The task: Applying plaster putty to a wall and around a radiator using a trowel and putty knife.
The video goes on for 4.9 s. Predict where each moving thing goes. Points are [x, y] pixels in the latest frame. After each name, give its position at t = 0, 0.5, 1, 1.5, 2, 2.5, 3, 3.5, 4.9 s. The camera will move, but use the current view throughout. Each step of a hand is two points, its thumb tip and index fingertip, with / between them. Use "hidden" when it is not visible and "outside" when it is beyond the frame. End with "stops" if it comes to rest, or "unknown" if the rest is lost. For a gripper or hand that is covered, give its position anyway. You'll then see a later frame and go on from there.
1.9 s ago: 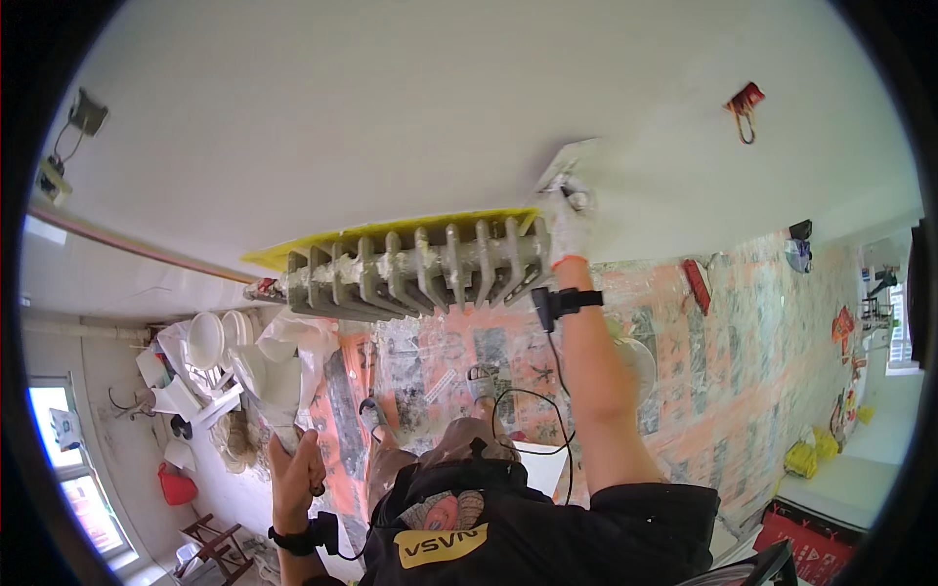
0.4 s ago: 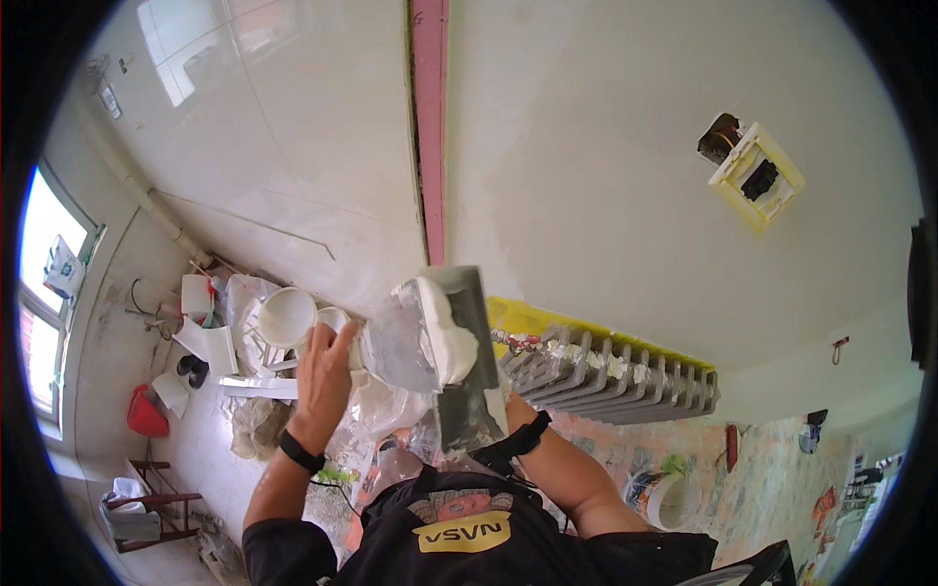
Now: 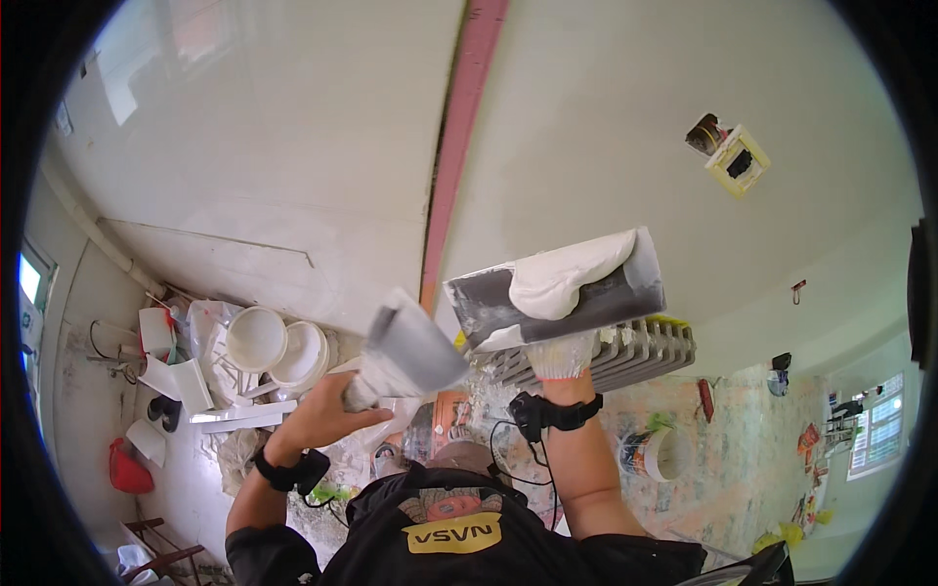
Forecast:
rectangular plastering trowel: [557, 289] [472, 352] [543, 274] hidden hidden hidden [431, 276] outside hidden
wide putty knife: [402, 356] [366, 313] [319, 223] [311, 263] [309, 254] [319, 253] [333, 265] [259, 323] [292, 315]
left hand: [388, 413]/[372, 390] [358, 392]/[351, 371] [354, 300]/[338, 297] [338, 320]/[320, 326] [332, 308]/[316, 323] [340, 309]/[323, 332] [343, 358]/[345, 348] [295, 362]/[289, 386] [331, 369]/[322, 405]
right hand: [581, 284]/[554, 263] [507, 357]/[501, 371] [565, 222]/[544, 255] unknown

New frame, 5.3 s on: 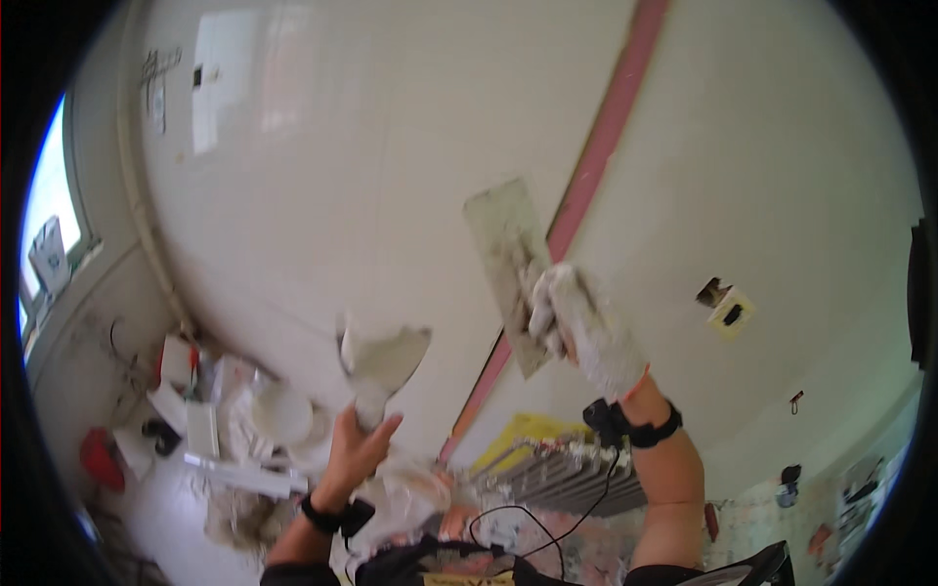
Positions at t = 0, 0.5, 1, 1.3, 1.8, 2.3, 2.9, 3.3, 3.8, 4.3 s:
rectangular plastering trowel: [514, 275] [485, 397] [699, 73] [678, 48] [635, 116] [555, 278] [520, 465] [498, 460] [588, 380] [533, 390]
wide putty knife: [378, 366] [385, 345] [383, 360] [379, 363] [382, 367] [404, 391] [474, 400] [481, 418] [451, 408] [441, 351]
left hand: [393, 421]/[383, 423] [400, 398]/[389, 397] [400, 402]/[382, 424] [397, 404]/[379, 423] [387, 413]/[363, 434] [399, 444]/[373, 456] [451, 452]/[439, 445] [428, 417]/[445, 404] [427, 459]/[417, 448] [444, 424]/[437, 412]
right hand: [555, 269]/[540, 299] [493, 387]/[507, 378] [713, 30]/[697, 49] [678, 8]/[688, 18] [630, 64]/[637, 102] [549, 287]/[551, 292] [524, 449]/[524, 447] [493, 456]/[477, 446] [593, 383]/[579, 367] [563, 388]/[549, 406]

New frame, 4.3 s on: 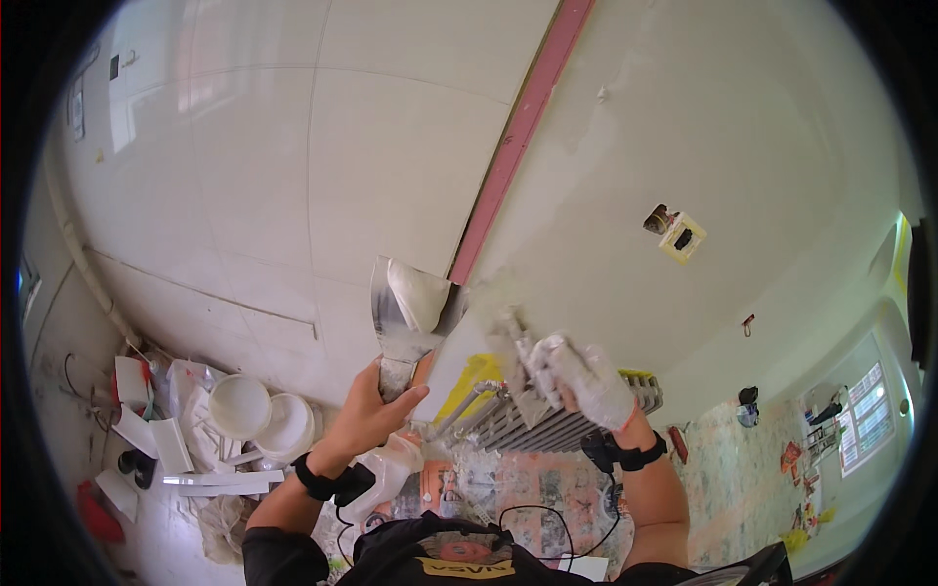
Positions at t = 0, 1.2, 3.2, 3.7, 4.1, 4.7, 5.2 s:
rectangular plastering trowel: [516, 349] outside outside [595, 107] [527, 204] [481, 331] [526, 375]
wide putty knife: [409, 315] [345, 337] [386, 369] [374, 378] [358, 391] [412, 401] [494, 374]
left hand: [424, 393]/[413, 381] [374, 386]/[360, 395] [415, 420]/[398, 426] [390, 423]/[377, 443] [377, 445]/[362, 442] [430, 454]/[418, 461] [498, 431]/[484, 433]
right hand: [547, 344]/[533, 363] outside outside [610, 70]/[593, 95] [527, 205]/[525, 202] [476, 344]/[480, 338] [541, 356]/[525, 339]

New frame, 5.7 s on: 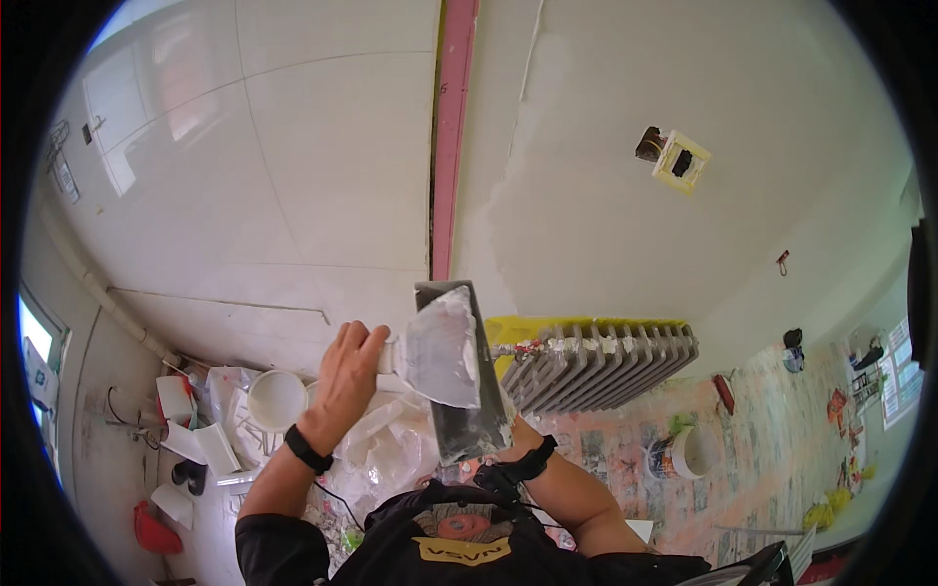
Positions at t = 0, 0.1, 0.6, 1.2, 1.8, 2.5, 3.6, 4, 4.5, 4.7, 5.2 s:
rectangular plastering trowel: [466, 378] [468, 368] [626, 43] hidden outside [554, 39] [534, 295] [502, 374] [512, 385] [547, 363] [469, 423]
wide putty knife: [435, 352] [409, 343] [325, 316] [320, 292] [318, 285] [320, 347] [393, 388] [457, 364] [437, 376] [410, 397] [376, 394]
left hand: [369, 355]/[382, 337] [349, 348]/[362, 329] [317, 351]/[316, 334] [326, 323]/[324, 311] [326, 326]/[329, 320] [320, 384]/[321, 375] [396, 436]/[387, 428] [455, 412]/[444, 395] [397, 400]/[402, 378] [403, 435]/[388, 421] [372, 453]/[364, 436]
right hand: [480, 377]/[454, 371] [497, 391]/[470, 381] [662, 30]/[661, 37] unknown

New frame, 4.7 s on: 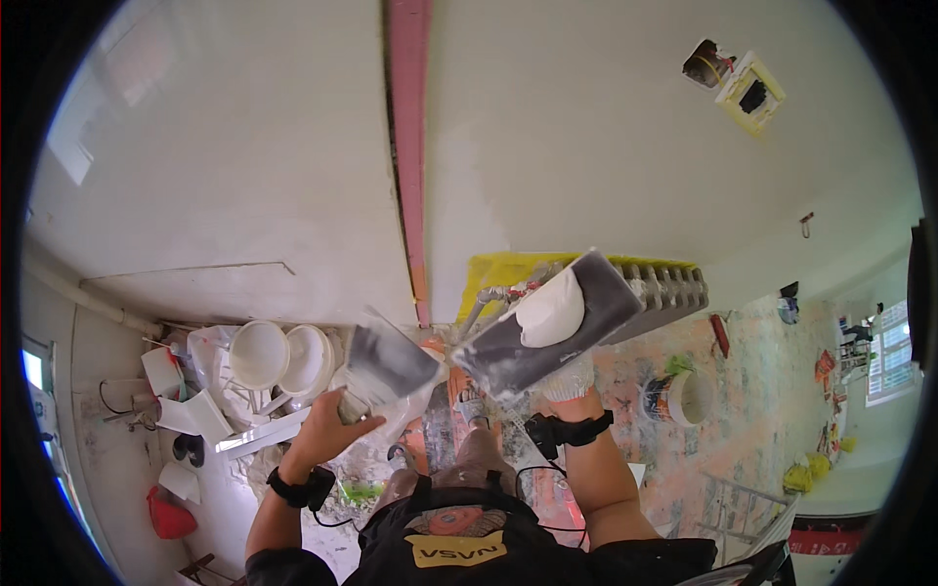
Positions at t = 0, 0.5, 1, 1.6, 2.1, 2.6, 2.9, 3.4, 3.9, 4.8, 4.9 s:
rectangular plastering trowel: [548, 324] [452, 407] [434, 385] [463, 152] [461, 163] [445, 269] [460, 191] [466, 74] [459, 162] [468, 73] [459, 127]
wide putty knife: [381, 366] [338, 372] [313, 324] [300, 382] [304, 386] [304, 413] [302, 405] [286, 409] [295, 403] stops
left hand: [377, 416]/[359, 396] [341, 445]/[332, 421] [332, 398]/[315, 374] [322, 436]/[309, 427] [323, 438]/[311, 431] [328, 456]/[314, 457] [323, 451]/[306, 450] [311, 454]/[297, 450] [313, 450]/[299, 449] stops
right hand: [547, 319]/[530, 299] [464, 418]/[467, 428] [436, 356]/[435, 364] [460, 166]/[468, 149] [452, 177]/[461, 186] [440, 276]/[444, 262] [463, 204]/[469, 181] [471, 77]/[470, 91] [453, 171]/[468, 149] [465, 63]/[481, 79] [456, 124]/[469, 130]

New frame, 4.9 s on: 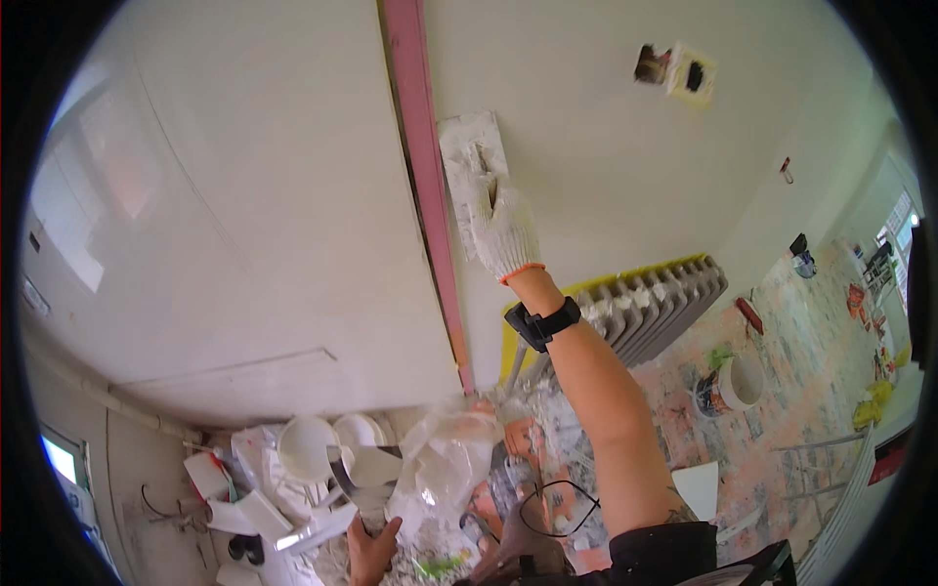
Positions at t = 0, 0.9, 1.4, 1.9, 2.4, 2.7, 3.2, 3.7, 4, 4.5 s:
rectangular plastering trowel: [475, 183] [481, 340] [493, 397] [514, 470] [613, 443] [663, 379] [637, 311] [550, 311] [525, 318] [514, 312]
wide putty knife: [365, 476] [392, 501] [427, 485] [461, 459] [459, 461] [528, 460] [543, 371] [503, 404] [471, 458] [471, 463]
left hand: [396, 519]/[384, 522] [419, 536]/[406, 536] [445, 527]/[435, 533] [452, 504]/[438, 487] [426, 496]/[419, 473] [516, 520]/[497, 490] [555, 421]/[531, 406] [519, 442]/[499, 436] [497, 487]/[482, 486] [499, 489]/[485, 490]
right hand: [473, 180]/[483, 185] [475, 351]/[478, 350] [505, 399]/[502, 391] [512, 464]/[501, 446] [627, 415]/[599, 405] [687, 364]/[657, 347] [649, 329]/[640, 344] [565, 353]/[548, 336] [535, 345]/[520, 335] [520, 338]/[513, 329]

